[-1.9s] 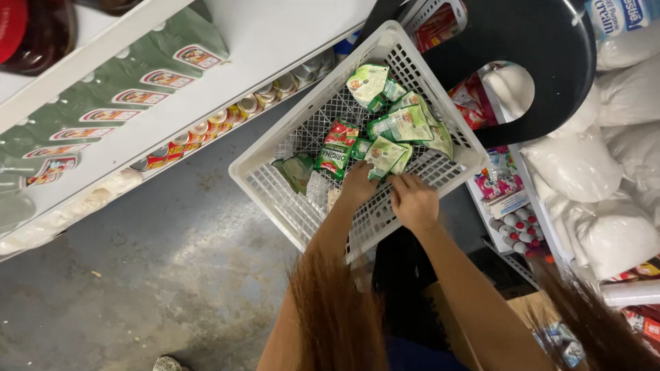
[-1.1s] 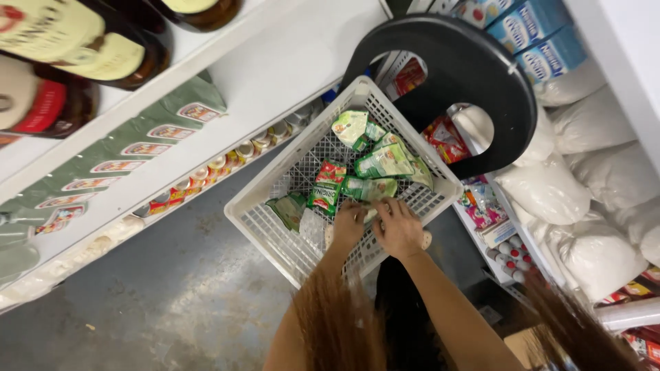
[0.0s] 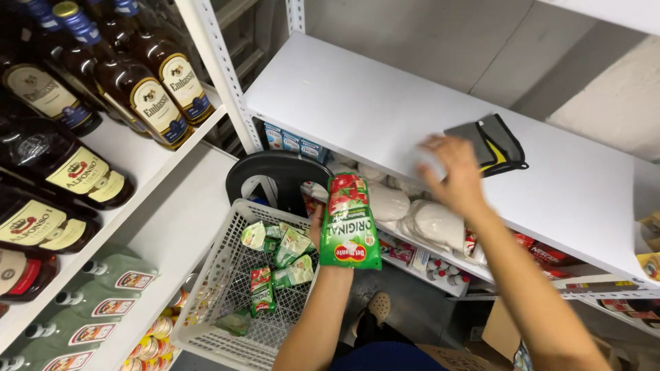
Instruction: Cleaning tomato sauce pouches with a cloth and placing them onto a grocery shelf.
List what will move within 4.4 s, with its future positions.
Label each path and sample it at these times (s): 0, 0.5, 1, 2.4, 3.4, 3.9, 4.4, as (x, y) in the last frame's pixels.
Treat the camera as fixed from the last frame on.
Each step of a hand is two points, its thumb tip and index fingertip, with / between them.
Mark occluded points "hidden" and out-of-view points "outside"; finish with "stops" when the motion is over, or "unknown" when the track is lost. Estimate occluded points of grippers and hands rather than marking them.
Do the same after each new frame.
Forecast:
green Del Monte tomato sauce pouch: (350, 224) (358, 227) (373, 221) (374, 234) (365, 211) (406, 225) (411, 227)
gray cloth with black and yellow trim: (489, 145) (492, 151) (447, 161) (389, 178) (351, 259) hidden hidden
left hand: (319, 205)/(341, 194) (331, 199)/(354, 174) (352, 195)/(377, 180) (353, 199)/(372, 186) (337, 187)/(361, 166) (402, 207)/(406, 163) (425, 234)/(414, 180)
right hand: (419, 166)/(421, 146) (458, 158)/(477, 132) (436, 181)/(442, 170) (402, 175)/(393, 156) (374, 261)/(352, 249) (415, 222)/(402, 216) (425, 215)/(412, 199)

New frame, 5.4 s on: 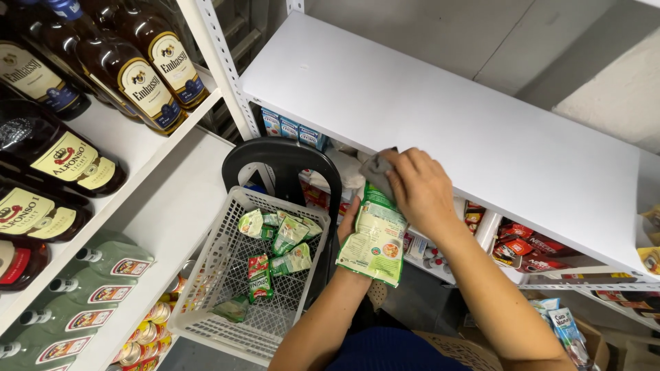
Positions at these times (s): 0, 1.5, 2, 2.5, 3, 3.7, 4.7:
green Del Monte tomato sauce pouch: (375, 236) (369, 218) (373, 226) (382, 217) (399, 219) (415, 224) (430, 232)
gray cloth with black and yellow trim: (379, 172) (492, 156) stops
left hand: (356, 197)/(381, 193) (344, 183)/(382, 164) (354, 189)/(392, 177) (379, 194)/(398, 175) (410, 200)/(406, 172) (420, 210)/(425, 192) (447, 210)/(426, 207)
right hand: (388, 172)/(387, 155) (389, 164)/(399, 169) (382, 170)/(380, 178) (399, 167)/(404, 172) (402, 193)/(419, 189) (413, 204)/(439, 199) (446, 187)/(474, 197)

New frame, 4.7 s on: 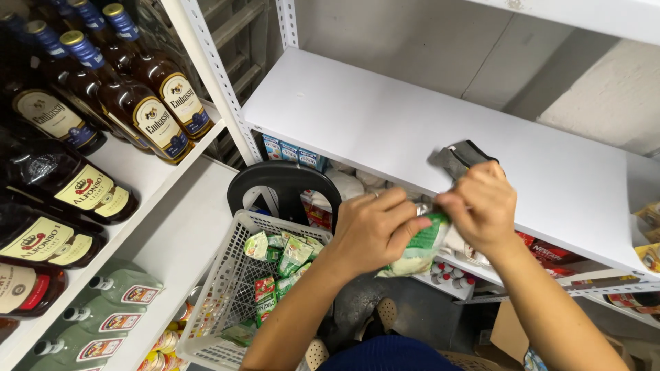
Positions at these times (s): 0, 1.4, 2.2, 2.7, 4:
green Del Monte tomato sauce pouch: (417, 245) (446, 132) (440, 156) (435, 151) outside
left hand: (429, 223)/(410, 221) (388, 161)/(392, 151) (375, 170)/(381, 162) (368, 170)/(377, 164) outside
right hand: (430, 201)/(458, 210) (490, 85)/(502, 80) (472, 97)/(494, 102) (468, 78)/(483, 87) outside

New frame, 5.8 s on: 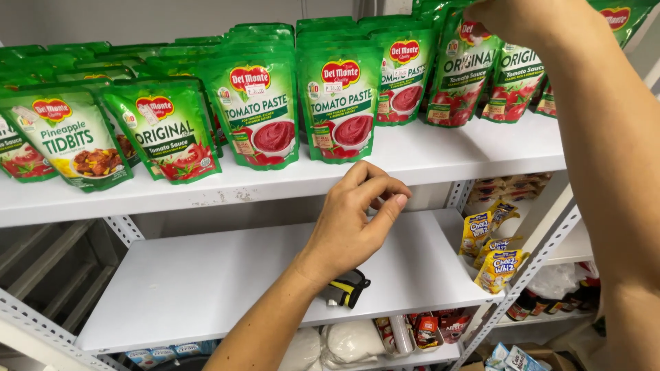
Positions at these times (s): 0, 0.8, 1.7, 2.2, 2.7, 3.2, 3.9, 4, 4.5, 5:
gray cloth with black and yellow trim: (345, 288) (345, 288) (345, 288) (345, 288) (345, 288) (345, 288) (345, 288) (345, 288) (323, 268) (322, 272)
left hand: (401, 199)/(404, 195) outside outside outside outside outside outside outside outside/(227, 353) outside/(214, 347)

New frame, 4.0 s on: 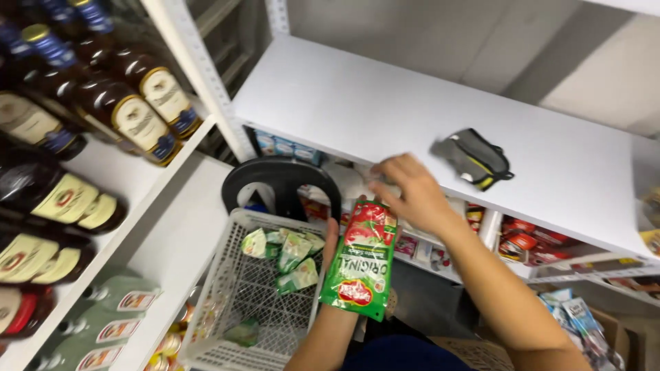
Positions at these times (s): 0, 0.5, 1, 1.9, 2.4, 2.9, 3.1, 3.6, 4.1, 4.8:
green Del Monte tomato sauce pouch: (362, 259) (368, 247) (366, 239) (364, 238) (358, 223) (403, 233) (390, 231) (355, 227) (377, 210) (377, 202)
gray cloth with black and yellow trim: (474, 159) (474, 152) (463, 157) (345, 205) (409, 219) (417, 211) (420, 208) (409, 206) (403, 241) (348, 249)
left hand: (331, 218)/(374, 205) (337, 207)/(371, 186) (327, 200)/(363, 177) (326, 198)/(355, 179) (336, 197)/(348, 157) (388, 211)/(389, 165) (415, 216)/(416, 180) (413, 219)/(410, 179) (349, 203)/(364, 181) (346, 200)/(380, 200)
right hand: (373, 188)/(378, 175) (444, 164)/(459, 141) (460, 149)/(476, 146) (360, 208)/(357, 191) (411, 217)/(404, 202) (410, 213)/(393, 207) (416, 210)/(416, 189) (414, 198)/(391, 184) (440, 228)/(402, 207) (369, 247)/(344, 231)

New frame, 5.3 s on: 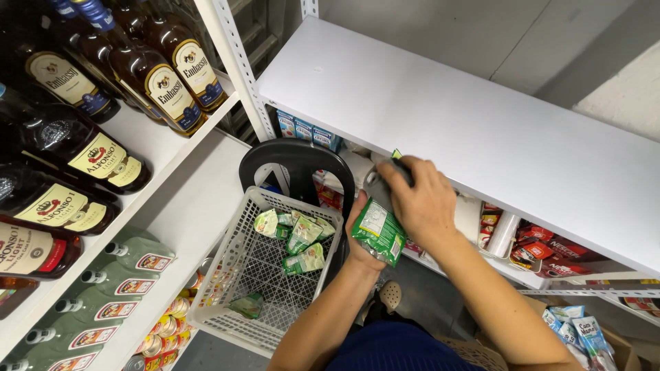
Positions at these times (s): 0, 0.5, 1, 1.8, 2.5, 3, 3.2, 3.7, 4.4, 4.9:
green Del Monte tomato sauce pouch: (384, 214) (391, 214) (389, 191) (413, 212) (417, 229) (419, 223) (432, 213) (425, 204) (438, 193) (436, 194)
gray cloth with black and yellow trim: (385, 182) (457, 135) (507, 140) stops
left hand: (360, 194)/(384, 185) (357, 198)/(394, 187) (379, 176)/(391, 150) (399, 195)/(392, 195) (396, 188)/(384, 201) (385, 212)/(378, 215) (400, 206)/(385, 214) (384, 180)/(387, 197) (375, 198)/(378, 214) (380, 205)/(375, 216)
right hand: (394, 184)/(382, 164) (449, 133)/(443, 119) (413, 167)/(396, 153) (457, 201)/(430, 185) (471, 190)/(458, 203) (476, 193)/(463, 198) (495, 195)/(470, 191) (477, 203)/(463, 202) (496, 211)/(482, 205) (495, 212)/(479, 207)

